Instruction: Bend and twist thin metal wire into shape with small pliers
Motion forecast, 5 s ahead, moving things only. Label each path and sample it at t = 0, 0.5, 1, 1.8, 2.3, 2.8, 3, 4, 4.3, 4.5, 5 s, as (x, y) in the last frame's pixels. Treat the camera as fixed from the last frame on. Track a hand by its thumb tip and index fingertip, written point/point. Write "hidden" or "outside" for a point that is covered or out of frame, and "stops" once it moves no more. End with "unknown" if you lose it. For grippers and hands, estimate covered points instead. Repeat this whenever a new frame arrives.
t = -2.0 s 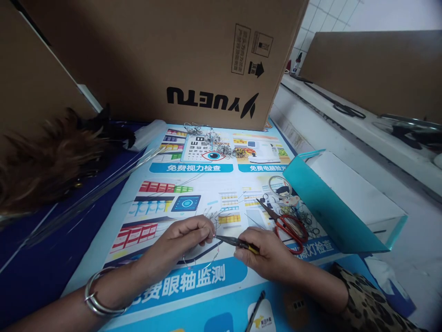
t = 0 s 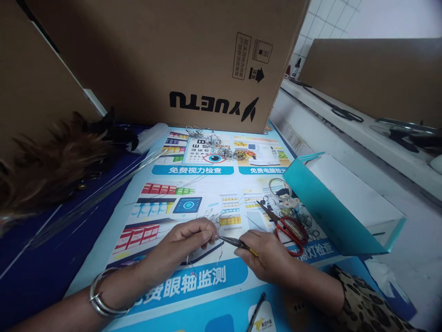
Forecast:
left hand: (213, 231)/(214, 242) (212, 230)/(215, 241) (212, 232)/(214, 242) (212, 228)/(215, 240) (212, 228)/(215, 237) (212, 229)/(215, 241) (213, 230)/(215, 242) (213, 234)/(215, 246) (210, 228)/(217, 238) (210, 230)/(214, 243) (211, 235)/(208, 249)

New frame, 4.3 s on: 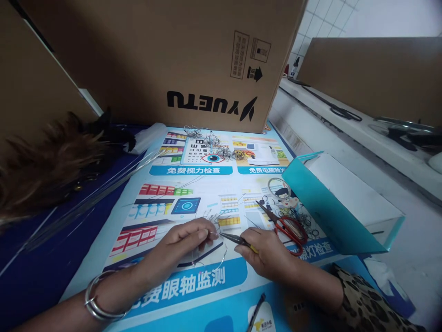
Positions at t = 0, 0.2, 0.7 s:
left hand: (208, 229)/(216, 239) (209, 230)/(212, 244) (210, 236)/(206, 250)

